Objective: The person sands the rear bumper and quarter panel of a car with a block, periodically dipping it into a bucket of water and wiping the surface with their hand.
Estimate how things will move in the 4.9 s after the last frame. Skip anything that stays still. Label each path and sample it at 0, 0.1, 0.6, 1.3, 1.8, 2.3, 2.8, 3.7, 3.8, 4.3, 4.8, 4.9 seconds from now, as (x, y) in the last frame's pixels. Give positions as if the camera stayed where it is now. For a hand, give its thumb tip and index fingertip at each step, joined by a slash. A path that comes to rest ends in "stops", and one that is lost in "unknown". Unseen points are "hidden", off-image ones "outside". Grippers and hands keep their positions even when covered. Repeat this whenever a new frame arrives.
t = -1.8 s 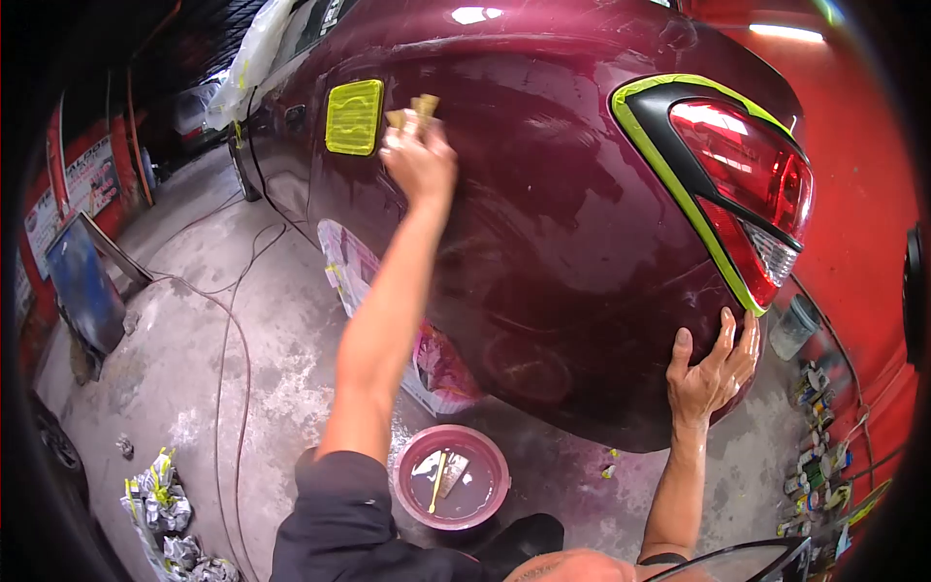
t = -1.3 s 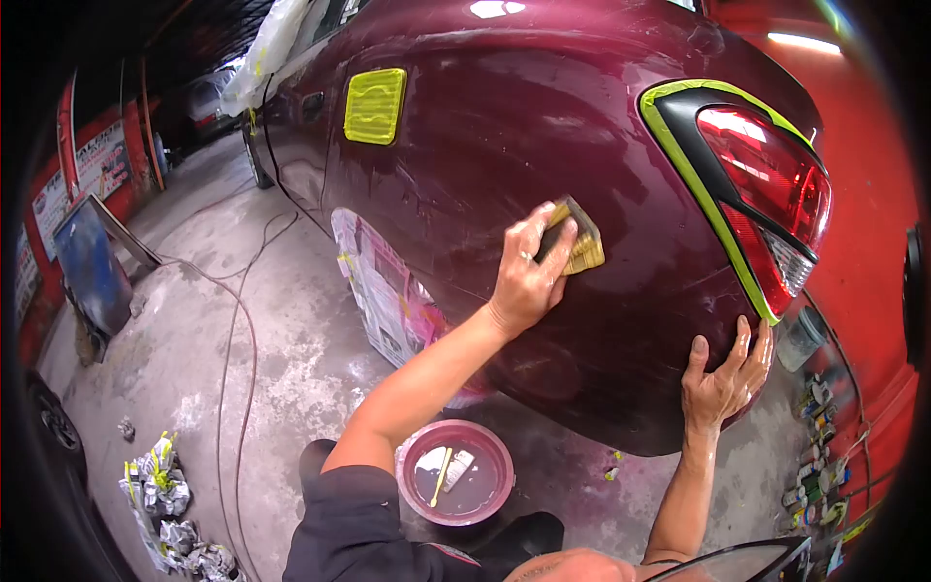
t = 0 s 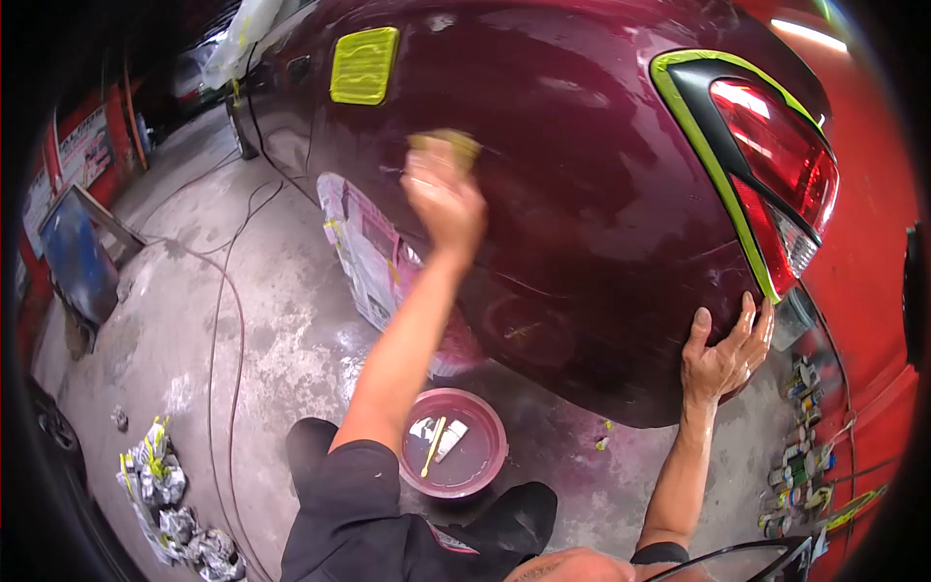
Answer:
yellow sanding block with dark sandpaper: (444, 151) (381, 124) (568, 148) (625, 186) (656, 246) (672, 237) (708, 231) (718, 241) (709, 237) (646, 141) (570, 292) (569, 293)
left hand: (455, 159)/(438, 140) (406, 118)/(387, 117) (567, 167)/(571, 124) (609, 194)/(629, 160) (639, 262)/(673, 231) (660, 254)/(687, 220) (692, 245)/(725, 215) (701, 257)/(732, 225) (691, 248)/(719, 223) (642, 165)/(655, 122) (558, 302)/(581, 278) (564, 299)/(585, 276)

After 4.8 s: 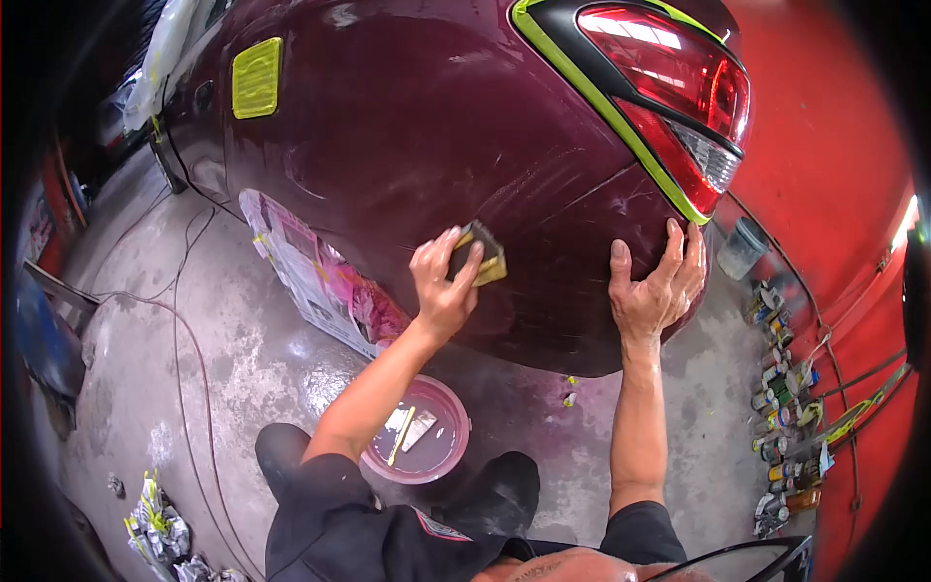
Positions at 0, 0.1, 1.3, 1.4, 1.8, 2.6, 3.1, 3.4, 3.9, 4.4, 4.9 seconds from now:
yellow sanding block with dark sandpaper: (479, 253) (479, 255) (380, 200) (398, 216) (365, 213) (433, 173) (316, 119) (455, 173) (461, 198) (292, 144) (313, 83)
left hand: (471, 265)/(486, 237) (477, 262)/(490, 234) (394, 210)/(367, 190) (404, 231)/(378, 202) (373, 223)/(356, 198) (423, 191)/(425, 158) (330, 124)/(319, 119) (453, 177)/(455, 148) (422, 186)/(409, 164) (307, 133)/(293, 138) (331, 82)/(318, 75)

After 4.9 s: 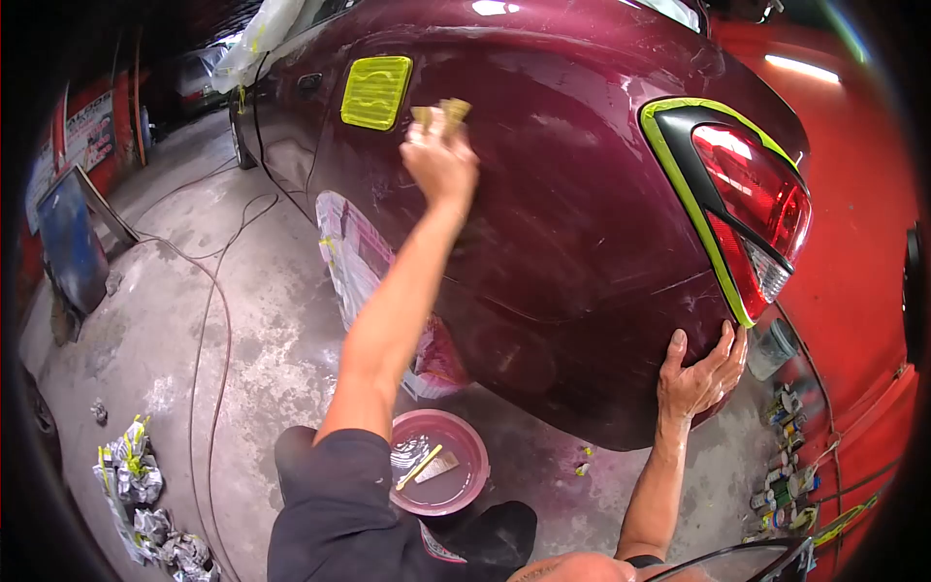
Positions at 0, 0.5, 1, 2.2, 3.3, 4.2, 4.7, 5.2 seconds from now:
yellow sanding block with dark sandpaper: (441, 118) (570, 206) (433, 414) (398, 374) (399, 402) (423, 463) (313, 260) (318, 132)
left hand: (460, 123)/(446, 111) (572, 214)/(574, 185) (426, 424)/(441, 419) (391, 381)/(407, 368) (396, 398)/(416, 402) (434, 467)/(434, 465) (315, 271)/(315, 247) (320, 148)/(316, 123)
right hand: (683, 326)/(732, 317) (682, 327)/(730, 315) (692, 328)/(730, 317) (573, 251)/(614, 240) (409, 180)/(419, 139) (394, 179)/(397, 146) (403, 181)/(409, 151) (402, 181)/(409, 147)

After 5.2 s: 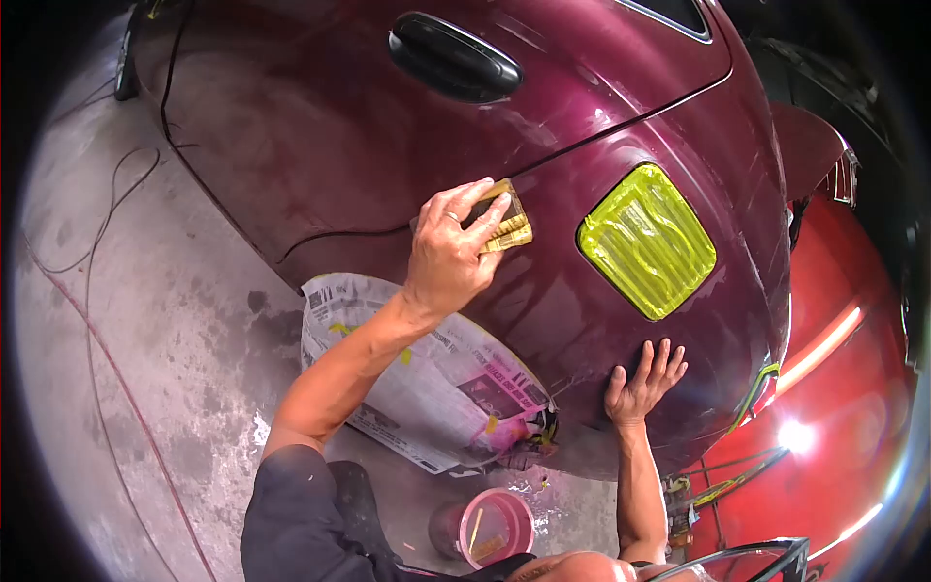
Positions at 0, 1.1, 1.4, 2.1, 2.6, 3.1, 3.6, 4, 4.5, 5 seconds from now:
yellow sanding block with dark sandpaper: (500, 217) (479, 231) (463, 241) (509, 212) (484, 223) (615, 153) (533, 232) (446, 294) (455, 236) (374, 261)
left hand: (483, 244)/(511, 199) (461, 244)/(485, 212) (462, 245)/(486, 212) (485, 224)/(514, 192) (469, 235)/(498, 204) (599, 173)/(622, 144) (530, 254)/(529, 216) (442, 309)/(441, 281) (446, 249)/(457, 222) (375, 266)/(378, 241)

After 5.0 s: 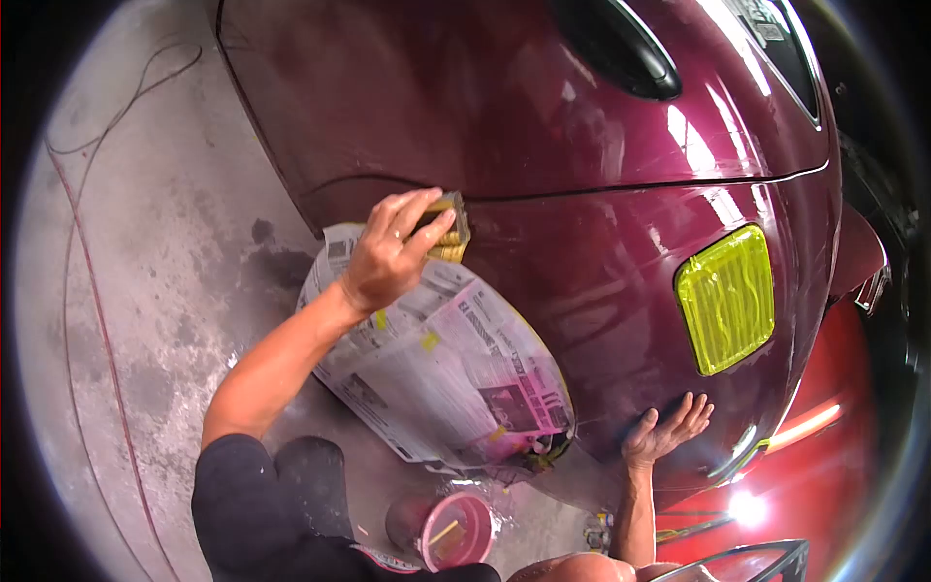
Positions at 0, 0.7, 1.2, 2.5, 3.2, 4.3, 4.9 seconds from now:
yellow sanding block with dark sandpaper: (444, 227) (476, 234) (574, 227) (474, 308) hidden (422, 318) (642, 396)
left hand: (440, 233)/(460, 205) (456, 238)/(485, 214) (541, 236)/(583, 211) (465, 322)/(487, 284) (450, 532)/(449, 526) (431, 334)/(436, 297) (626, 402)/(647, 391)

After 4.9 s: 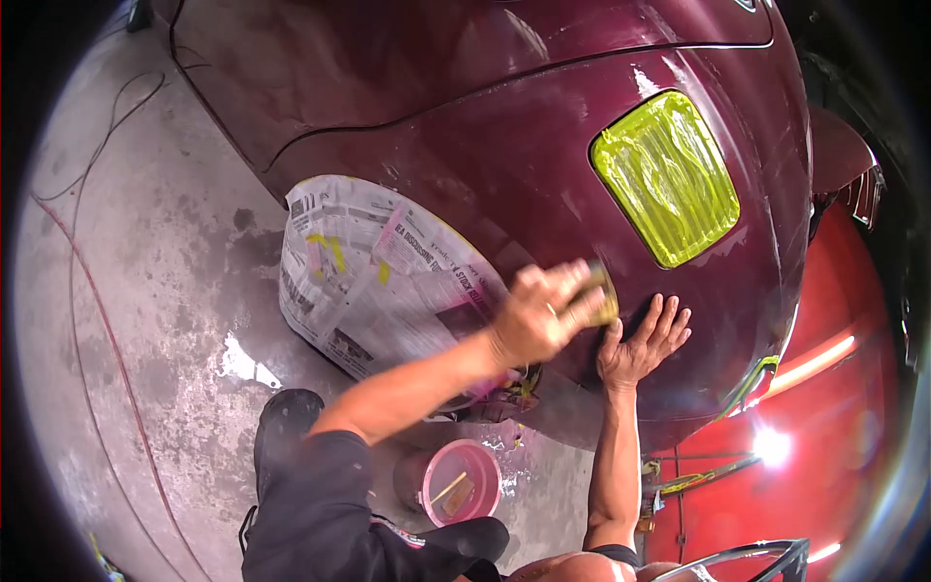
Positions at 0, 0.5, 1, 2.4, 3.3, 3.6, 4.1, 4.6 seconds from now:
yellow sanding block with dark sandpaper: (594, 295) (491, 148) (471, 144) (559, 171) (475, 141) (507, 170) (626, 315) (497, 163)
left hand: (577, 304)/(597, 288) (504, 167)/(500, 141) (478, 163)/(469, 127) (547, 187)/(565, 151) (490, 174)/(487, 130) (502, 192)/(496, 161) (614, 330)/(631, 308) (514, 188)/(509, 146)
right hand: (618, 313)/(659, 291) (634, 338)/(665, 311) (637, 343)/(679, 325) stops

